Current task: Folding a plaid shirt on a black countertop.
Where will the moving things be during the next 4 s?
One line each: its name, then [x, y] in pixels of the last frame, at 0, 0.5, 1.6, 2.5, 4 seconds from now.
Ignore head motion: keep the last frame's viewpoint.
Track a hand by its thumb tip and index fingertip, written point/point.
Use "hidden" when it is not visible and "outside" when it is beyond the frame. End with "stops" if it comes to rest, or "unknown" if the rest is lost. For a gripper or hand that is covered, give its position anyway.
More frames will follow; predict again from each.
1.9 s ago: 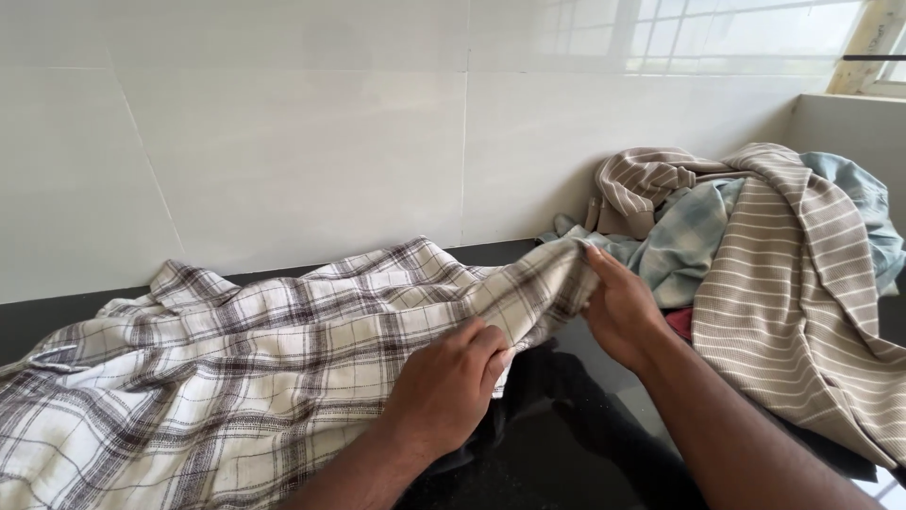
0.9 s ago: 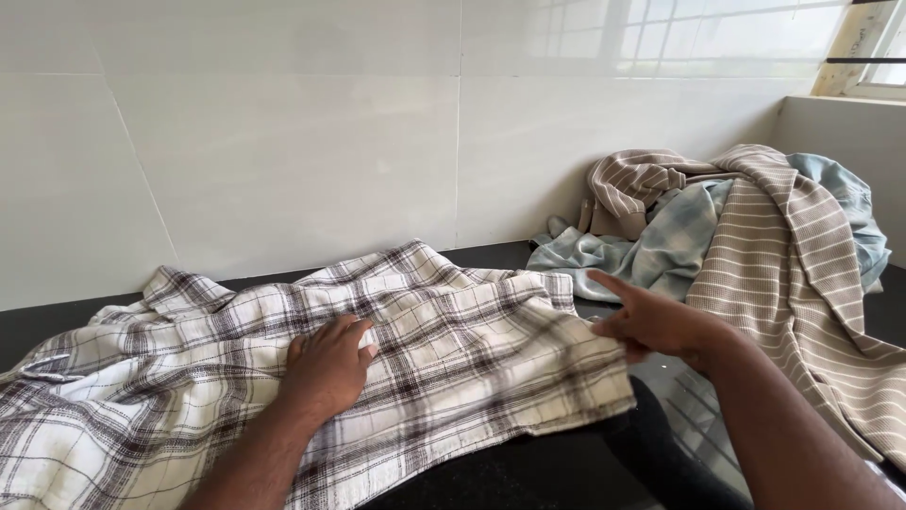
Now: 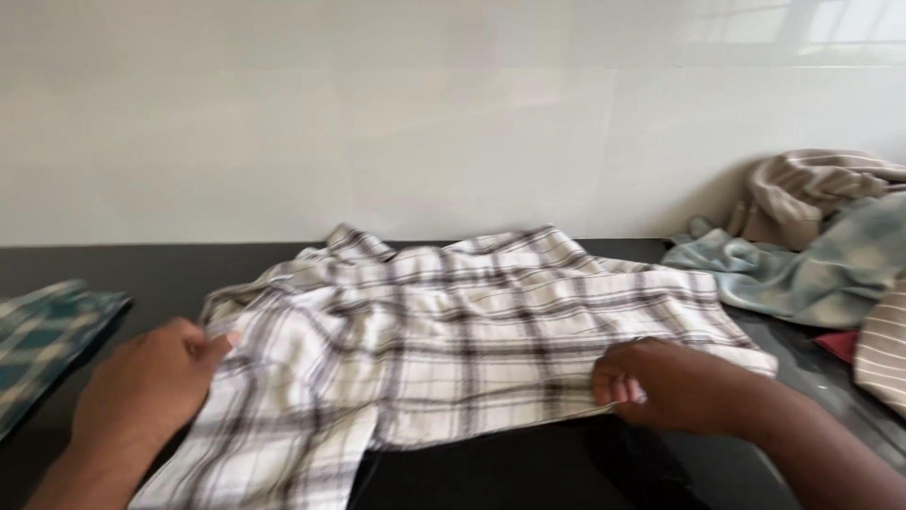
white and brown plaid shirt: [453, 326] [435, 337] [433, 361] [443, 326] [431, 324]
left hand: [241, 341]/[215, 354] [205, 367]/[208, 383] [339, 406]/[353, 348] [308, 361]/[302, 312] [157, 436]/[187, 410]
right hand: [624, 408]/[600, 399] [608, 401]/[613, 395] [491, 377]/[475, 338] [545, 335]/[549, 291] [343, 361]/[361, 401]

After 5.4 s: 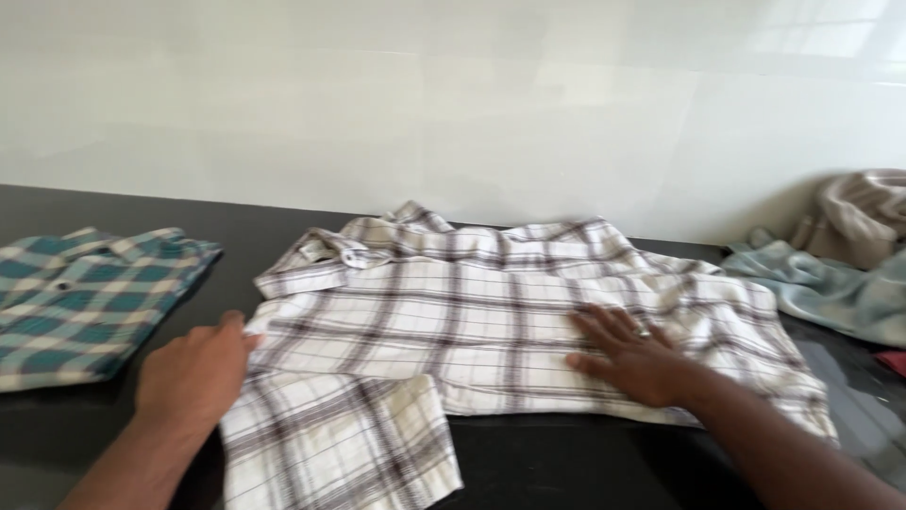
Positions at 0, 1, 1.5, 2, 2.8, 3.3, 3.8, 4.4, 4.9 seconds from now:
white and brown plaid shirt: [503, 312] [537, 323] [528, 315] [519, 314] [519, 319] [524, 318] [523, 318] [525, 327] [522, 326]
left hand: [257, 337]/[230, 339] [558, 455]/[548, 429] [552, 452]/[559, 426] [523, 442]/[521, 426] [538, 469]/[543, 460] [584, 467]/[588, 428] [595, 476]/[595, 458] [467, 339]/[473, 320] [478, 396]/[467, 322]
right hand: [574, 360]/[572, 315] [838, 436]/[838, 408] [854, 463]/[850, 438] [840, 462]/[838, 444] [868, 467]/[857, 442] [845, 490]/[812, 438] [858, 507]/[816, 470] [718, 364]/[707, 348] [610, 359]/[608, 310]

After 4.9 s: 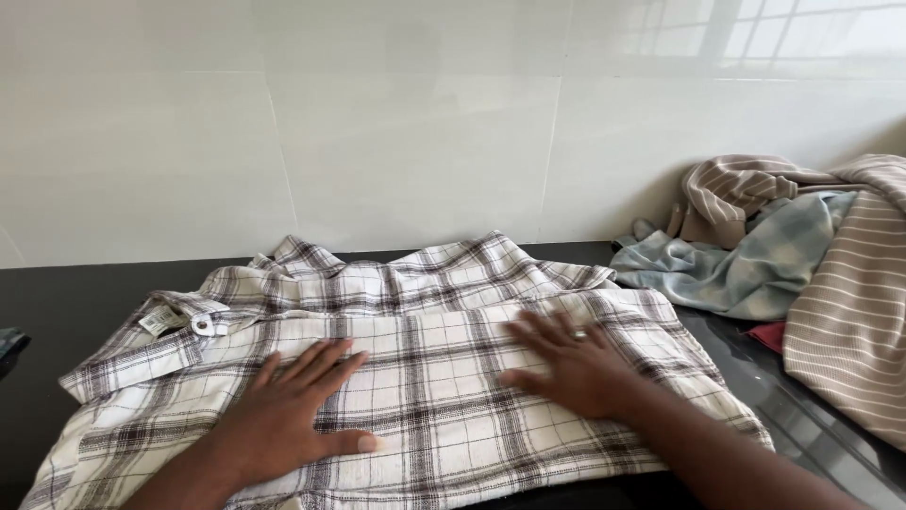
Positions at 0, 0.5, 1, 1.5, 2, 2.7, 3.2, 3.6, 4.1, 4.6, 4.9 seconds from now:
white and brown plaid shirt: [418, 354] [411, 349] [409, 378] [406, 396] [402, 378] [405, 360] [410, 373] stops
left hand: [370, 445]/[360, 358] [266, 423]/[239, 365] outside/[235, 415] [249, 403]/[243, 363] [249, 310]/[215, 282] [201, 277]/[182, 282] [215, 313]/[195, 286] [216, 311]/[200, 282] [199, 325]/[187, 324] [168, 322]/[149, 313] [177, 318]/[164, 311]
right hand: [508, 375]/[506, 321] [580, 338]/[584, 298] [598, 390]/[588, 345] [555, 340]/[572, 318] [545, 274]/[542, 283] [584, 235]/[580, 221] [554, 259]/[549, 273] [584, 238]/[590, 225] [609, 272]/[611, 245] [616, 289]/[639, 295] [621, 267]/[613, 280]

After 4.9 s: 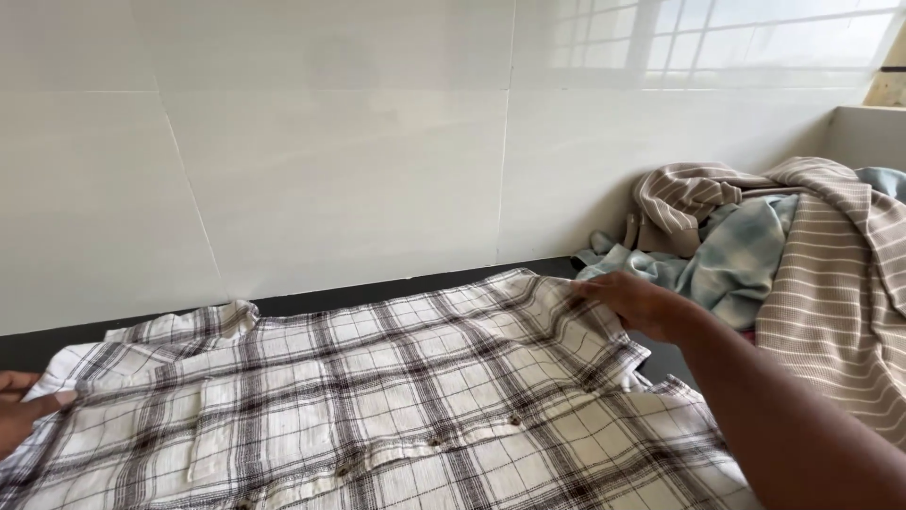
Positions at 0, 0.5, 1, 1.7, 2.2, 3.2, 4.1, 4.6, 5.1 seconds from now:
white and brown plaid shirt: [361, 422] [362, 431] [358, 431] [354, 431] [365, 428] [346, 423] [357, 419] [353, 450] [355, 449]
left hand: [72, 385]/[55, 378] [77, 383]/[58, 374] [65, 387]/[46, 381] [53, 387]/[31, 381] [87, 379]/[48, 378] [278, 408]/[253, 364] [194, 396]/[129, 372] [345, 436]/[331, 380] [325, 446]/[294, 383]
right hand: [577, 287]/[570, 299] [601, 327]/[589, 314] [599, 309]/[591, 299] [611, 305]/[610, 296] [616, 310]/[626, 305] [378, 367]/[375, 328] [533, 323]/[546, 293] [358, 431]/[359, 373] [414, 392]/[414, 345]

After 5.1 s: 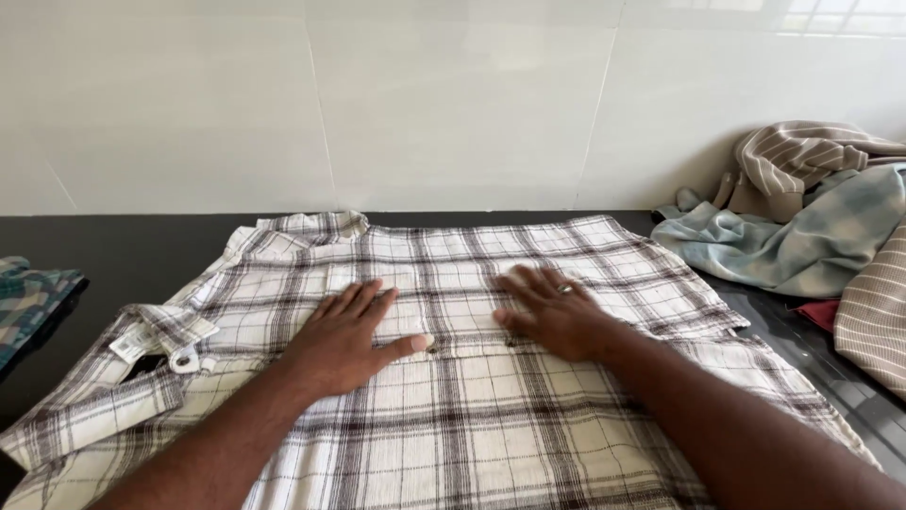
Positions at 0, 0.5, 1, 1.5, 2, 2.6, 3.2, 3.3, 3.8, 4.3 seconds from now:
white and brown plaid shirt: [436, 357] [434, 357] [419, 359] [417, 379] [459, 387] [441, 380] [429, 378] [428, 383] [439, 348] [435, 340]
left hand: [421, 342]/[392, 291] [411, 341]/[383, 292] [408, 459]/[399, 378] [267, 479]/[218, 413] [217, 469]/[132, 433] outside/[243, 430] [320, 503]/[282, 431] outside/[253, 459] [243, 281]/[256, 274] [303, 315]/[282, 283]
right hand: [499, 313]/[499, 274] [606, 286]/[620, 258] [446, 403]/[446, 358] [557, 432]/[563, 356] [670, 400]/[679, 347] [662, 397]/[673, 340] [570, 509]/[572, 425] [569, 493]/[585, 400] [527, 291]/[527, 263] [581, 281]/[590, 254]

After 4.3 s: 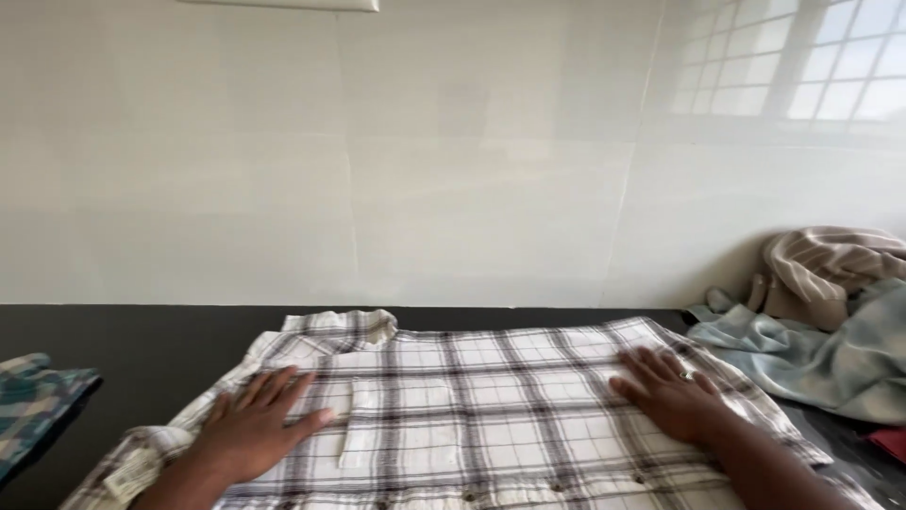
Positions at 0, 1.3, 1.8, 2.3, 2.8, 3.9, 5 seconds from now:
white and brown plaid shirt: [460, 446] [476, 468] [470, 465] [447, 415] [463, 228] [455, 449] [459, 453]
left hand: [324, 414]/[303, 376] [200, 366]/[188, 356] [191, 383]/[183, 368] [186, 300]/[186, 299] [92, 230]/[71, 216] [119, 477]/[88, 472] [207, 499]/[228, 440]
right hand: [615, 383]/[621, 351] [752, 361]/[729, 348] [744, 369]/[733, 360] [705, 295]/[703, 295] [830, 247]/[803, 245] [809, 479]/[824, 443] [718, 454]/[726, 444]

